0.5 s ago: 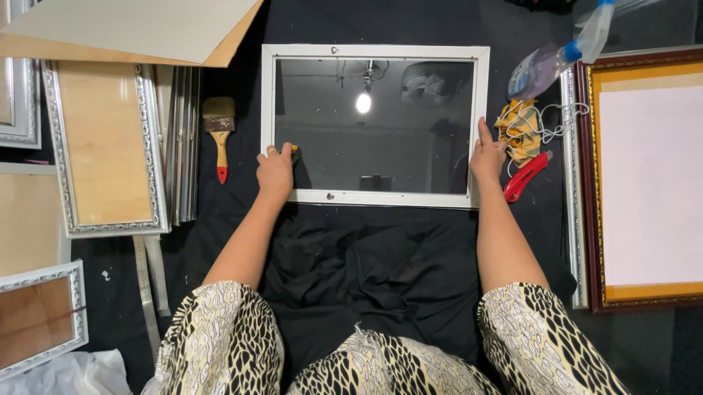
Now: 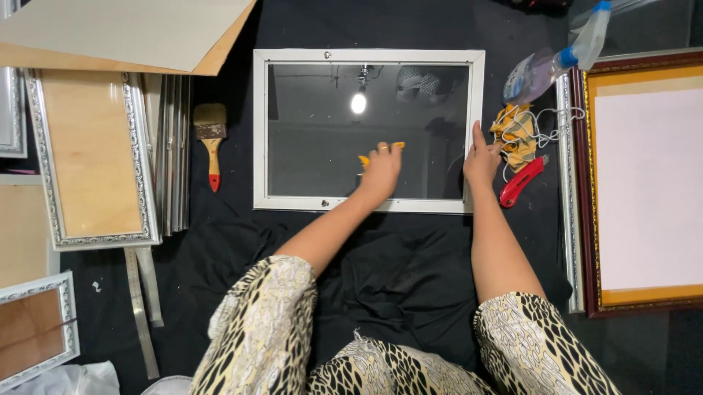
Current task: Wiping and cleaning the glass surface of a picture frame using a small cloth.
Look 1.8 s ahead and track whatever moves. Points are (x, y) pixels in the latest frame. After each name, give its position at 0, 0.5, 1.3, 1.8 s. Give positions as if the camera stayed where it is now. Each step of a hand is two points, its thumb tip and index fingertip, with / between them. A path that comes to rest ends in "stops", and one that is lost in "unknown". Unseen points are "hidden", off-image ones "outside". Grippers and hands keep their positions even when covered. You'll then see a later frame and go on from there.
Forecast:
small yellow cloth: (380, 155) (421, 148) (357, 124) (439, 127)
left hand: (390, 159)/(392, 154) (430, 150)/(432, 149) (367, 139)/(364, 122) (453, 135)/(456, 128)

